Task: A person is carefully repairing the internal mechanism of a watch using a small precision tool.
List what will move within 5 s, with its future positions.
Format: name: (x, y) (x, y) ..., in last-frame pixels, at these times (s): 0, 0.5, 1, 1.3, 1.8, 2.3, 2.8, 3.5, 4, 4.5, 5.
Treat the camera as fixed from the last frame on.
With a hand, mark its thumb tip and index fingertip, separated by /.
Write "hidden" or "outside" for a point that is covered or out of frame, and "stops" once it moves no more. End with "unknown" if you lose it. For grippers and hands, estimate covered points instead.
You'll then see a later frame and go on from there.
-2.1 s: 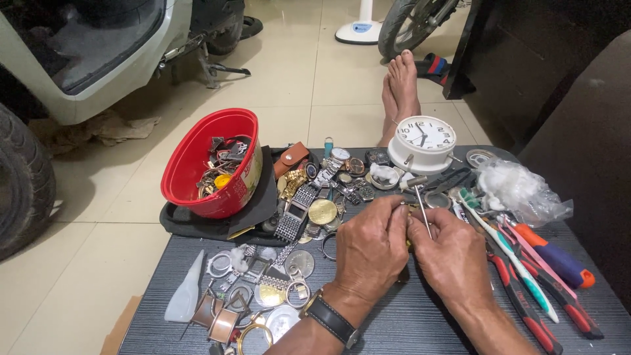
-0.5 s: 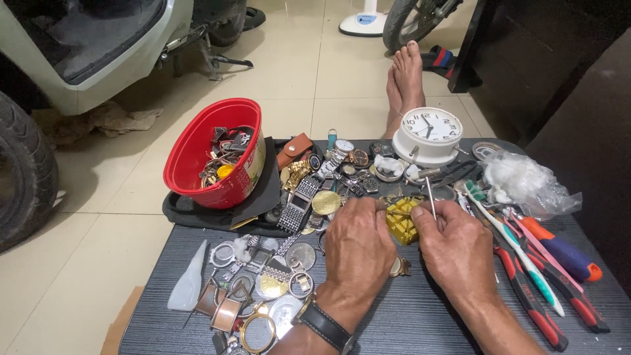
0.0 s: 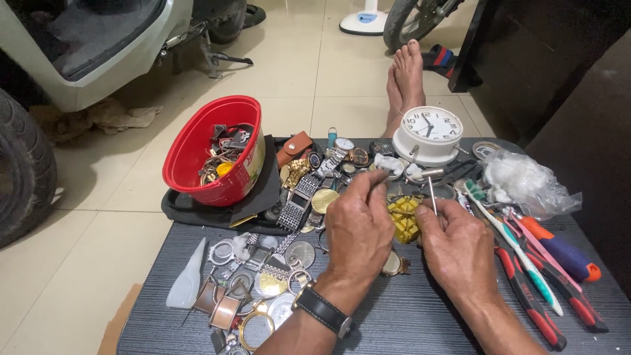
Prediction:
small metal hammer: (433, 199) (434, 199) (432, 199) (432, 197) (431, 217) (431, 206) (419, 222) (436, 205) (437, 205) (436, 205) (442, 196)
yellow watch band holder block: (403, 220) (403, 220) (403, 220) (403, 220) (403, 220) (403, 220) (403, 220) (403, 220) (403, 220) (403, 220) (418, 215)
gold wristwatch with metal band: (392, 263) (391, 263) (396, 265) (402, 265) (402, 265) (402, 266) (401, 265) (401, 267) (401, 267) (403, 266) (410, 264)
thin metal pin punch: (385, 177) (384, 179) (394, 189) (391, 192) (386, 195) (386, 195) (386, 196) (389, 190) (391, 191) (393, 190) hidden
left hand: (381, 188)/(387, 173) (395, 191)/(385, 165) (402, 202)/(393, 185) (407, 207)/(401, 206) (388, 208)/(386, 198) (390, 208)/(387, 198) (388, 207)/(387, 197) (395, 201)/(389, 189) (396, 202)/(389, 191) (395, 201)/(389, 186) (404, 202)/(405, 194)
right hand: (424, 213)/(425, 210) (428, 219)/(427, 208) (428, 217)/(427, 211) (427, 211)/(421, 215) (439, 241)/(441, 233) (440, 231)/(436, 218) (425, 240)/(430, 270) (431, 220)/(427, 221) (431, 219)/(430, 219) (431, 219)/(428, 219) (444, 213)/(435, 214)

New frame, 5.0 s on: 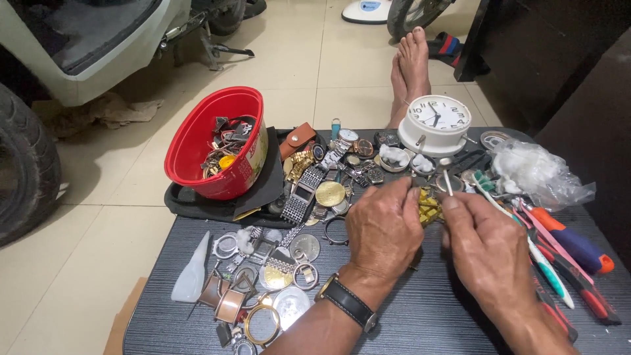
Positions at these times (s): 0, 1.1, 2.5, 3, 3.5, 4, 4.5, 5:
small metal hammer: (450, 187) (435, 190) (459, 206) (460, 204) (450, 194) (461, 201) (461, 204) (457, 198)
right hand: (452, 205)/(442, 206) (446, 210)/(444, 220) (471, 219)/(454, 214) (463, 225)/(446, 235) (460, 219)/(458, 221) (465, 226)/(459, 232) (464, 229)/(458, 233) (461, 221)/(453, 224)

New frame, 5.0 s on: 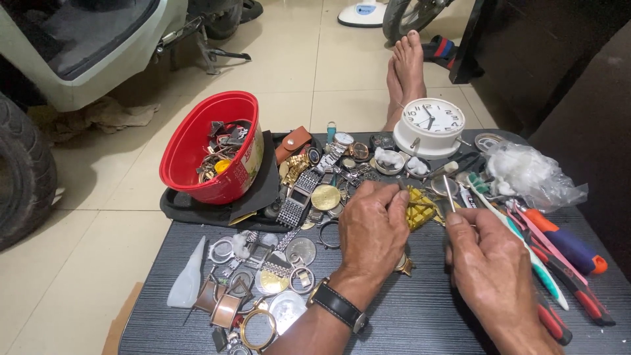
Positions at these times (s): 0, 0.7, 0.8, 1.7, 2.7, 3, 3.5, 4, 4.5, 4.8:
small metal hammer: (451, 199) (451, 201) (450, 201) (452, 183) (464, 167) (444, 185) (459, 173) (447, 171) (456, 171) (459, 174)
right hand: (455, 222)/(448, 225) (455, 224)/(451, 229) (455, 223)/(450, 229) (456, 209)/(458, 219) (476, 195)/(472, 215) (460, 219)/(449, 215) (479, 197)/(460, 212) (462, 199)/(439, 211) (470, 200)/(454, 228) (473, 200)/(449, 221)

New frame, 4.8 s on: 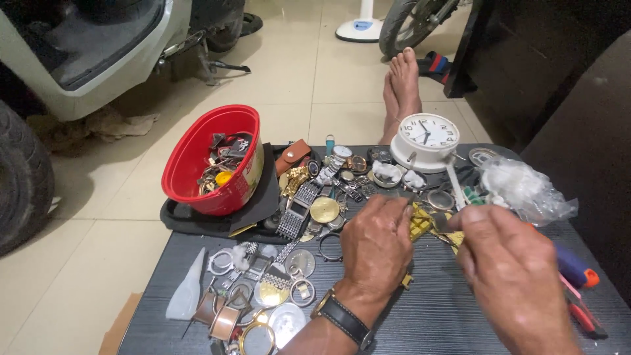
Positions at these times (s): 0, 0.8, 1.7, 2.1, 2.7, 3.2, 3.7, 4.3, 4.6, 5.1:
small metal hammer: (456, 189) (458, 181) (440, 209) (430, 211) (429, 213) (429, 213) (428, 202) (462, 188) (445, 199) (453, 191)
left hand: (404, 214)/(408, 204) (404, 212)/(408, 201) (396, 208)/(397, 205) (390, 207)/(389, 198) (395, 203)/(393, 207) (396, 205)/(394, 206) (405, 206)/(402, 206) (407, 213)/(408, 204) (406, 215)/(407, 204) (406, 216)/(406, 209)
right hand: (471, 216)/(447, 236) (468, 216)/(468, 215) (437, 229)/(443, 225) (418, 231)/(436, 215) (417, 230)/(434, 216) (416, 230)/(431, 220) (435, 223)/(434, 221) (471, 222)/(476, 199) (458, 223)/(449, 223) (467, 223)/(468, 204)

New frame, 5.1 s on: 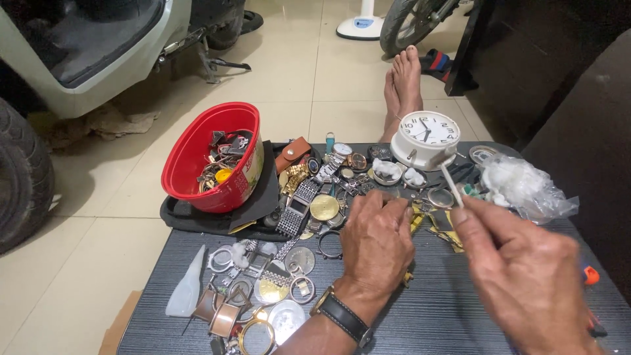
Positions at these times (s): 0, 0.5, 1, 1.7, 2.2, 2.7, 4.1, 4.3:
small metal hammer: (454, 188) (433, 195) (418, 200) stops
gold wristwatch with metal band: (407, 277) (411, 278) (405, 275) (400, 274) stops
left hand: (406, 213)/(406, 207) (415, 208)/(413, 192) (399, 193)/(405, 195) (387, 198)/(392, 195) (397, 202)/(393, 199) (394, 201)/(390, 198) (372, 209)/(381, 204) (373, 216)/(379, 213)
right hand: (467, 220)/(469, 202) (426, 213)/(435, 213) (411, 221)/(415, 215) (418, 224)/(417, 219) (418, 222)/(418, 223) (414, 219)/(416, 229) (414, 219)/(417, 222) (413, 220)/(417, 221)

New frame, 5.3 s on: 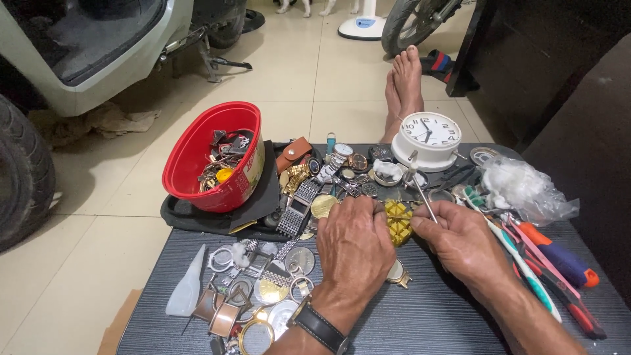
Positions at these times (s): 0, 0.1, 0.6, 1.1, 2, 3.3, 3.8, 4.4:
yellow watch band holder block: (397, 222) (397, 222) (397, 222) (397, 222) (402, 222) (406, 228) (407, 231) (408, 233)
left hand: (381, 216)/(377, 215) (381, 217)/(376, 214) (382, 215)/(379, 216) (380, 213)/(379, 214) (382, 215)/(379, 215) (395, 215)/(399, 211) (401, 218)/(405, 214) (400, 219)/(404, 212)
right hand: (415, 226)/(411, 224) (416, 224)/(413, 218) (418, 217)/(415, 217) (414, 221)/(413, 212) (424, 216)/(421, 212) (420, 219)/(413, 213) (414, 222)/(409, 212) (418, 217)/(412, 221)

